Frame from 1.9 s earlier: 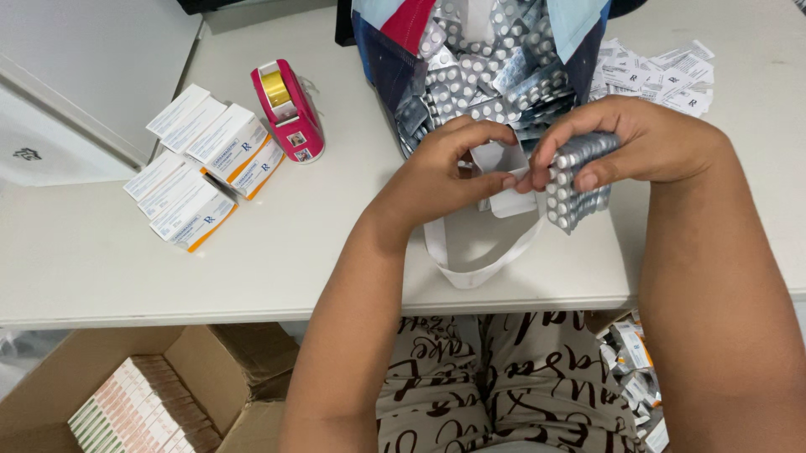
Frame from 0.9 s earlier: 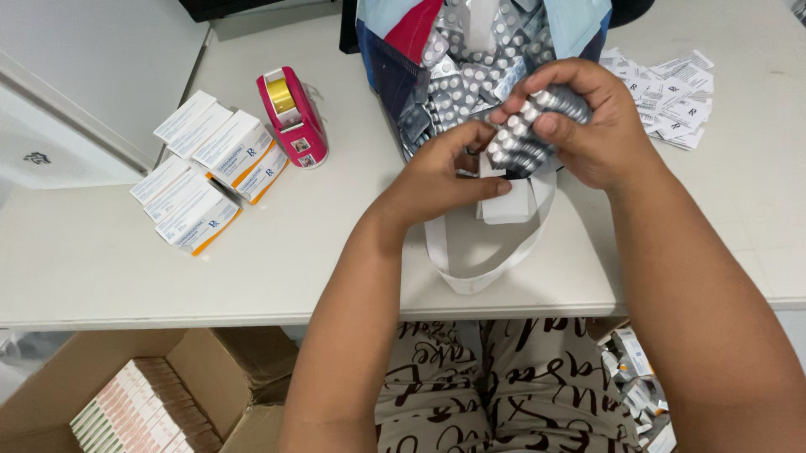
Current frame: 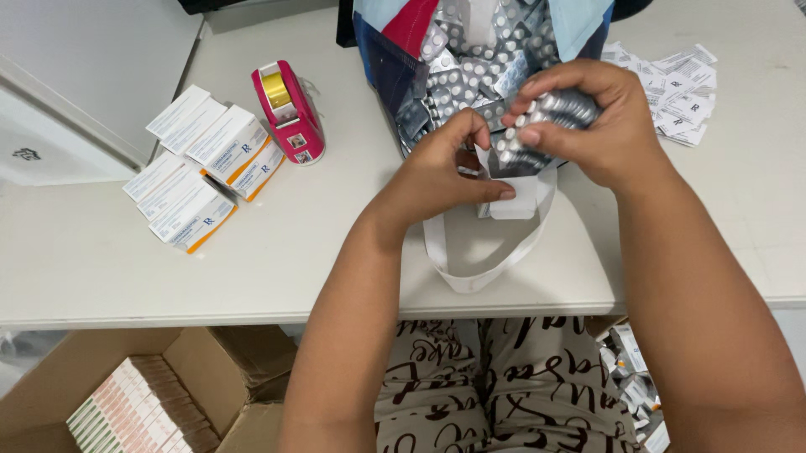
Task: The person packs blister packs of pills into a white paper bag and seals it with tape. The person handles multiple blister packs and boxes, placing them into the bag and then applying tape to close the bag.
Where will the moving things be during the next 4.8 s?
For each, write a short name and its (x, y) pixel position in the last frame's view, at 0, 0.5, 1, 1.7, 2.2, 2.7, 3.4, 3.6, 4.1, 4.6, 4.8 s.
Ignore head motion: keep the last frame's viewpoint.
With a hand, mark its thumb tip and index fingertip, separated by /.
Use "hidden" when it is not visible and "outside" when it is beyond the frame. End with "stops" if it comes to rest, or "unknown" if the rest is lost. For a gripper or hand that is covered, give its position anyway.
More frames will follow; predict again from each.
stack of silver blister packs: (542, 131) (532, 141) (514, 151) (505, 157) (501, 162) (504, 162) (520, 178) (526, 168) (522, 155) stops
white and orange medicine box: (509, 189) (507, 188) (508, 183) (503, 178) (499, 178) (503, 175) (517, 190) (521, 178) (516, 170) stops
folded paper leaflet: hidden hidden hidden hidden hidden hidden (659, 106) (669, 87) (554, 121) (527, 128) (528, 130)
left hand: (511, 198)/(486, 151) (507, 198)/(496, 139) (504, 184)/(477, 109) (497, 193)/(479, 142) (498, 193)/(486, 154) (496, 195)/(502, 149) (505, 210)/(520, 158) (509, 195)/(503, 129) (506, 184)/(480, 114) stops
right hand: (524, 137)/(529, 100) (504, 160)/(489, 112) (495, 184)/(474, 141) (541, 134)/(531, 124) (538, 150)/(513, 158) (656, 40)/(656, 42) (646, 124)/(681, 97) (709, 91)/(718, 86) (582, 95)/(579, 96) (540, 115)/(541, 116) (543, 119)/(535, 119)

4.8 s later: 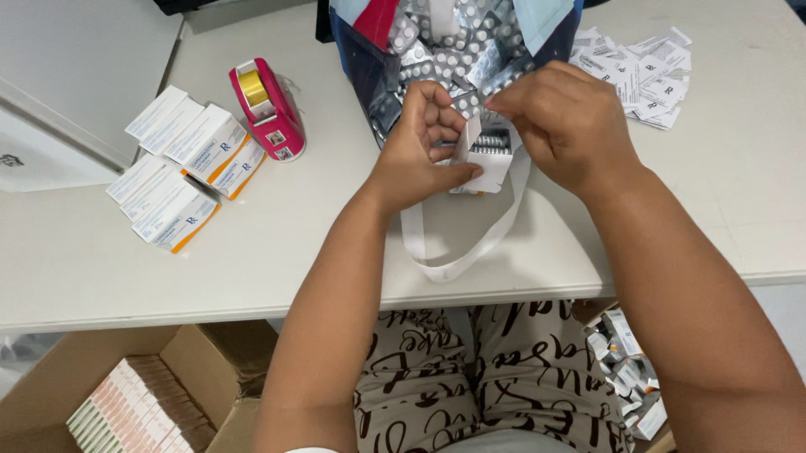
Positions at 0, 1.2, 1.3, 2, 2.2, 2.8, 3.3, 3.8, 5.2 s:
stack of silver blister packs: (491, 142) (476, 152) (477, 152) (488, 146) hidden hidden hidden hidden hidden
white and orange medicine box: (484, 162) (478, 167) (479, 167) (481, 166) (476, 167) (464, 156) (465, 161) (459, 168) (462, 168)
folded paper leaflet: (495, 120) (480, 137) hidden hidden hidden hidden hidden hidden hidden
left hand: (479, 174)/(449, 105) (475, 177)/(453, 126) (475, 180)/(459, 130) (472, 186)/(471, 144) (476, 196)/(471, 145) (464, 134)/(452, 117) (460, 134)/(471, 120) (454, 127)/(465, 135) (452, 172)/(453, 155)
right hand: (509, 108)/(500, 109) (484, 144)/(480, 131) (477, 144)/(471, 126) (531, 119)/(525, 109) (496, 148)/(499, 134) (494, 124)/(493, 139) (494, 124)/(495, 124) (485, 137)/(491, 141) (484, 169)/(479, 160)

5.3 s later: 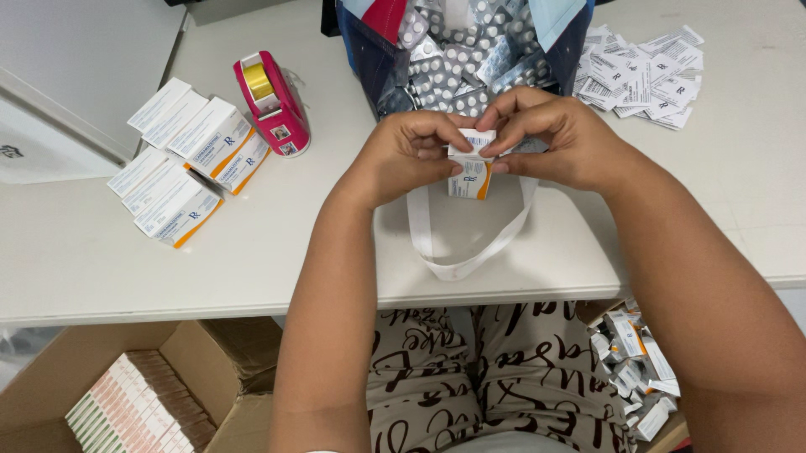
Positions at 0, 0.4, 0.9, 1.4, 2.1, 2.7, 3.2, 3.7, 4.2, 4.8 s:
pink tape dispenser: (272, 103) (272, 103) (272, 103) (272, 103) (281, 109) (279, 108) (291, 108) stops
left hand: (459, 171)/(465, 155) (451, 181)/(469, 152) (461, 178)/(472, 154) (351, 129)/(335, 110) (334, 172)/(290, 142) (348, 168)/(309, 129) (349, 158)/(319, 131) (349, 155)/(322, 134) (346, 155)/(319, 132) (347, 153)/(295, 130)
right hand: (496, 170)/(490, 158) (497, 170)/(493, 161) (498, 167)/(492, 159) (466, 127)/(465, 117) (281, 100)/(300, 119) (276, 98)/(286, 105) (282, 102)/(288, 117) (286, 118)/(297, 122) (288, 126)/(298, 133) (291, 130)/(301, 134)

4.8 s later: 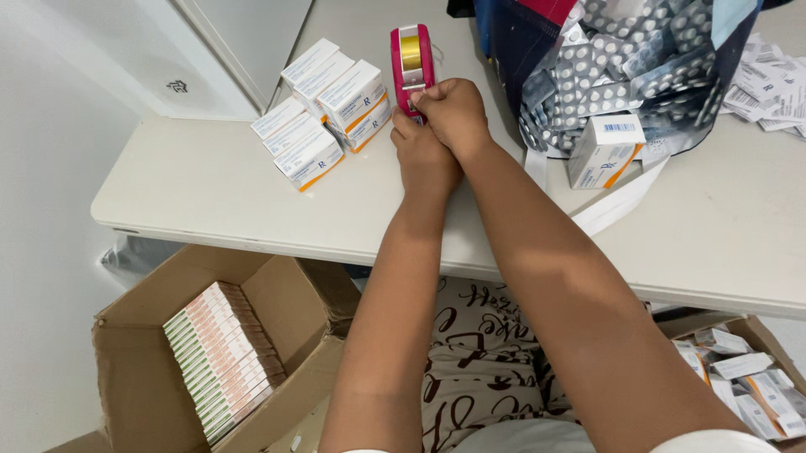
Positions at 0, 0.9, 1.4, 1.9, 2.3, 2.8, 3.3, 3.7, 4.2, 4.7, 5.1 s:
white and orange medicine box: (606, 151) (606, 151) (606, 151) (606, 151) (611, 151) (621, 158) (629, 161) (655, 159) (624, 166) (611, 163) (608, 167)
piece of clear tape: hidden hidden (427, 96) (533, 112) (659, 131) (655, 134) (670, 130) (685, 134) (691, 140) (657, 134) (653, 136)
left hand: (463, 127)/(416, 97) (463, 128)/(413, 102) (460, 135)/(433, 107) (484, 129)/(485, 117) (629, 165)/(654, 106) (643, 143)/(647, 114) (680, 129)/(668, 127) (691, 126)/(690, 122) (661, 130)/(637, 135) (640, 132)/(603, 143) (640, 134)/(610, 143)
right hand: (413, 97)/(420, 103) (413, 97)/(420, 101) (430, 94)/(427, 94) (629, 86)/(633, 86) (699, 128)/(678, 129) (676, 142)/(657, 142) (683, 143)/(660, 133) (694, 184)/(673, 135) (708, 150)/(713, 130) (666, 139)/(666, 127) (648, 148)/(657, 129)

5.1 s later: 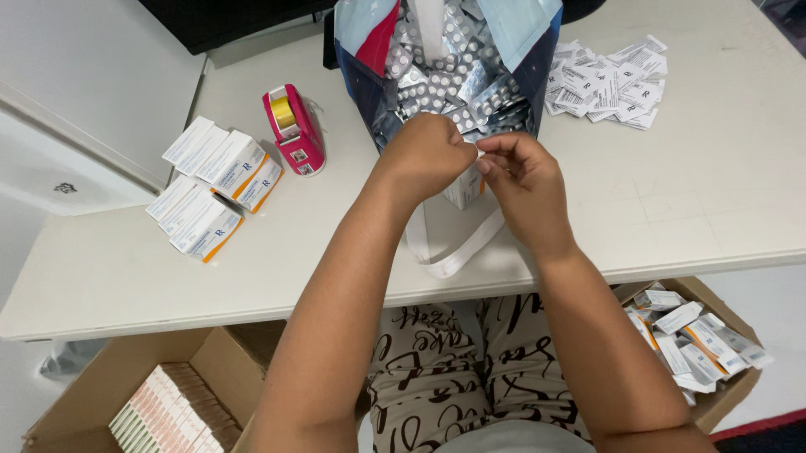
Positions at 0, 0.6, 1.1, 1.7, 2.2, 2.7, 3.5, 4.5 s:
white and orange medicine box: (466, 180) (464, 177) (459, 175) (456, 178) (456, 173) (451, 172) (449, 177) (194, 194)
piece of clear tape: (479, 152) (478, 156) (467, 154) (462, 157) (461, 157) (449, 154) hidden hidden
left hand: (467, 153)/(450, 164) (473, 163)/(451, 164) (458, 160)/(444, 155) (445, 154)/(447, 154) (452, 160)/(436, 126) (448, 146)/(438, 129) (451, 198)/(456, 150) (237, 191)/(188, 165)
right hand: (478, 162)/(480, 146) (484, 161)/(480, 156) (486, 165)/(474, 155) (476, 170)/(469, 158) (465, 171)/(471, 163) (460, 177)/(458, 159) (460, 177)/(465, 164) (408, 171)/(410, 163)

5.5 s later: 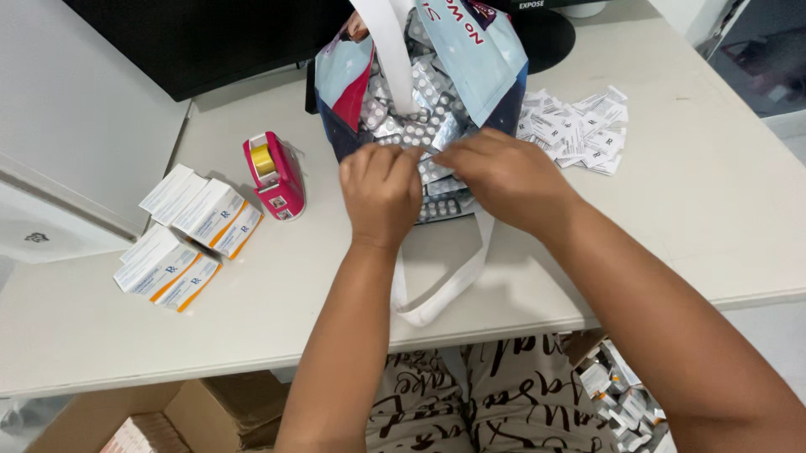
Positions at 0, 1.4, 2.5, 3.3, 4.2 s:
silver blister pack: (426, 165) (376, 134) (409, 167) (404, 160) (362, 162)
silver blister pack: hidden (394, 145) (439, 178) (412, 158) (365, 164)
left hand: (406, 158)/(414, 144) (372, 145)/(388, 125) (403, 158)/(422, 149) (408, 165)/(414, 135) (339, 138)/(370, 120)
right hand: (474, 170)/(456, 157) (410, 172)/(407, 169) (445, 169)/(421, 144) (430, 156)/(419, 139) (440, 146)/(444, 144)

